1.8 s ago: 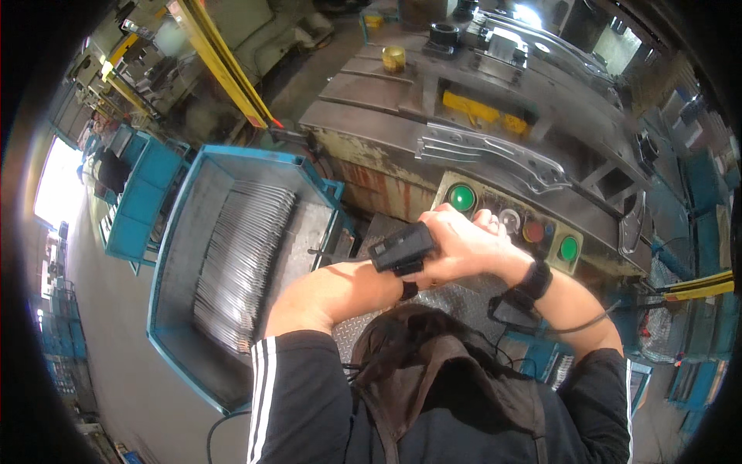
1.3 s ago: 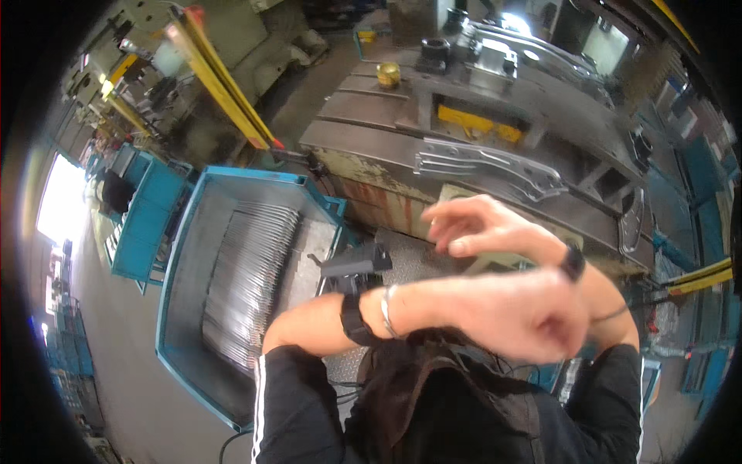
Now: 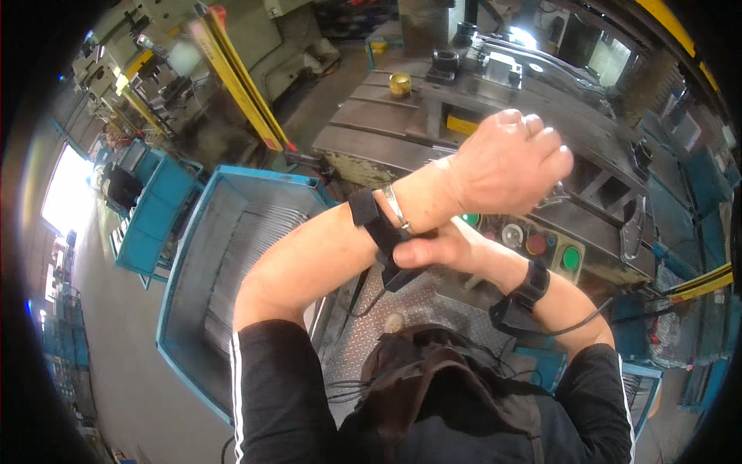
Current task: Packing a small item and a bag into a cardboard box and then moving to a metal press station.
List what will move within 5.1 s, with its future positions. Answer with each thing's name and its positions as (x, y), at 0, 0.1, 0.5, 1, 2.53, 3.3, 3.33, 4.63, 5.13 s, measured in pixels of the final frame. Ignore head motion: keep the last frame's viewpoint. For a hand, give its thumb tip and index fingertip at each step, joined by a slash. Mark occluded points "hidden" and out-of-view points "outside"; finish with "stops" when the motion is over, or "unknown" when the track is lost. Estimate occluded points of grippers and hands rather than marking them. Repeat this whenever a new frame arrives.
left hand: (544, 170)/(554, 159) (519, 173)/(532, 164) (486, 175)/(492, 166) (451, 137)/(450, 134) (356, 271)/(358, 272) (472, 304)/(494, 278) (478, 311)/(507, 285) (408, 112)/(411, 109) (412, 122)/(415, 118)
right hand: (396, 260)/(371, 220) (387, 239)/(364, 217) (375, 218)/(360, 243) (440, 261)/(429, 206) (561, 315)/(552, 314) (527, 279)/(521, 279) (521, 276)/(515, 277) (500, 284)/(500, 283) (451, 268)/(448, 264)

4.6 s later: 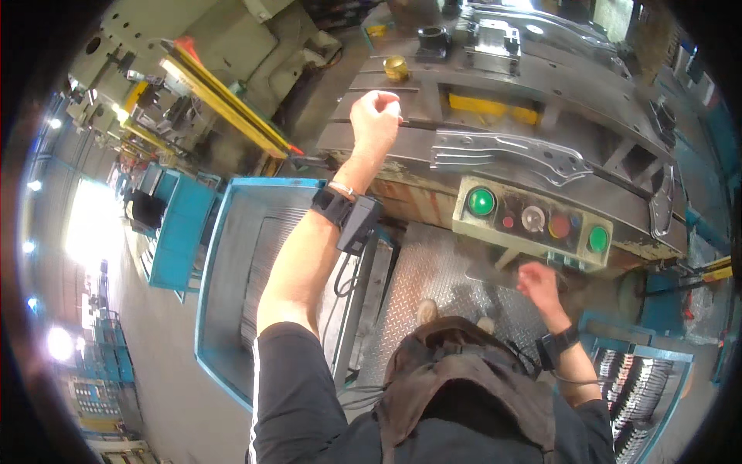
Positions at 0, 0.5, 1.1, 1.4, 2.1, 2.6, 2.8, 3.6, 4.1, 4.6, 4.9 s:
left hand: (394, 105)/(397, 101) (397, 117)/(400, 112) (391, 118)/(393, 113) (406, 119)/(408, 114) (453, 137)/(455, 128) (531, 251)/(535, 237) (533, 247)/(535, 239) (496, 244)/(495, 238) (445, 258)/(457, 254) (434, 194)/(439, 188) (382, 110)/(391, 105)
right hand: (522, 275)/(521, 273) (460, 270)/(458, 265) (458, 279)/(457, 274) (449, 279)/(448, 264) (438, 283)/(432, 240) (427, 294)/(395, 275) (424, 305)/(397, 275) (413, 302)/(394, 274) (386, 310)/(385, 282) (419, 292)/(409, 272) (386, 320)/(377, 311)

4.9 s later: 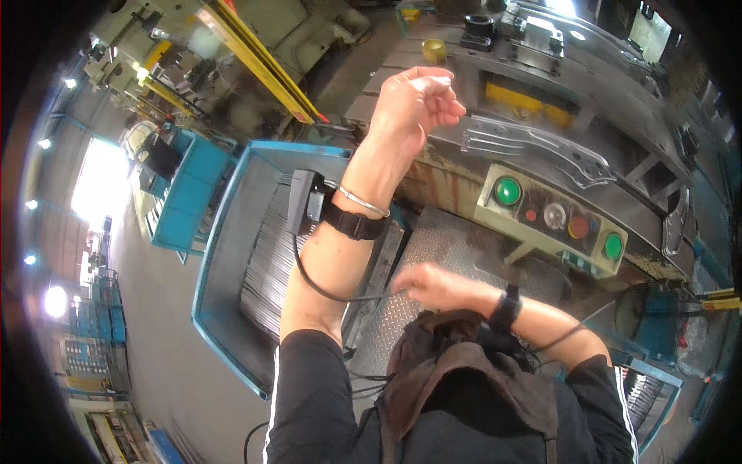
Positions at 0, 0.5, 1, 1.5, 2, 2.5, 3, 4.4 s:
left hand: (435, 79)/(442, 76) (467, 217)/(468, 209) (535, 259)/(539, 260) (708, 286)/(715, 337) (406, 45)/outside (327, 48)/(352, 31) (458, 79)/(458, 70) (420, 23)/(423, 17)
right hand: (407, 294)/(398, 284) (304, 322)/(311, 321) (397, 285)/(383, 250) (504, 272)/(493, 199) (461, 298)/(412, 222) (425, 270)/(434, 214) (418, 240)/(419, 225) (398, 281)/(385, 261)

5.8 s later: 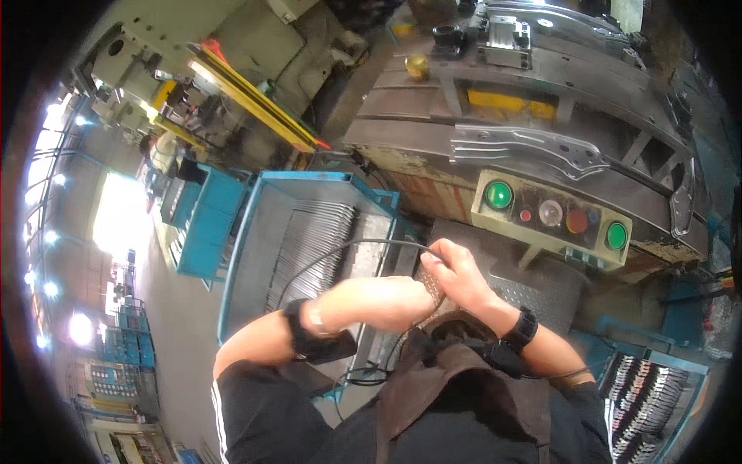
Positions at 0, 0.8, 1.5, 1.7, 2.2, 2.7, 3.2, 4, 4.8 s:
left hand: (417, 310)/(420, 307) outside/(324, 1) (421, 92)/(426, 90) (400, 320)/(406, 305) (405, 224)/(425, 232) (439, 180)/(461, 183) (478, 218)/(487, 222) (352, 345)/(367, 338) (406, 336)/(401, 343)
right hand: (421, 259)/(426, 260) (351, 281)/(345, 239) (379, 286)/(380, 278) (514, 285)/(515, 271) (522, 326)/(524, 314) (429, 299)/(407, 270) (410, 299)/(387, 277) (405, 346)/(395, 342) (437, 346)/(416, 343)

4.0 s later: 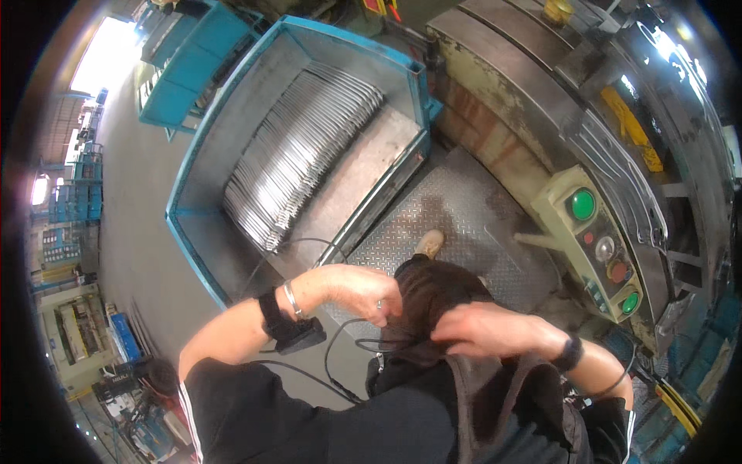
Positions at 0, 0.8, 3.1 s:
left hand: (380, 324)/(393, 310) (432, 310)/(421, 315) unknown
right hand: (455, 351)/(439, 337) (494, 367)/(473, 355) (450, 313)/(446, 306)

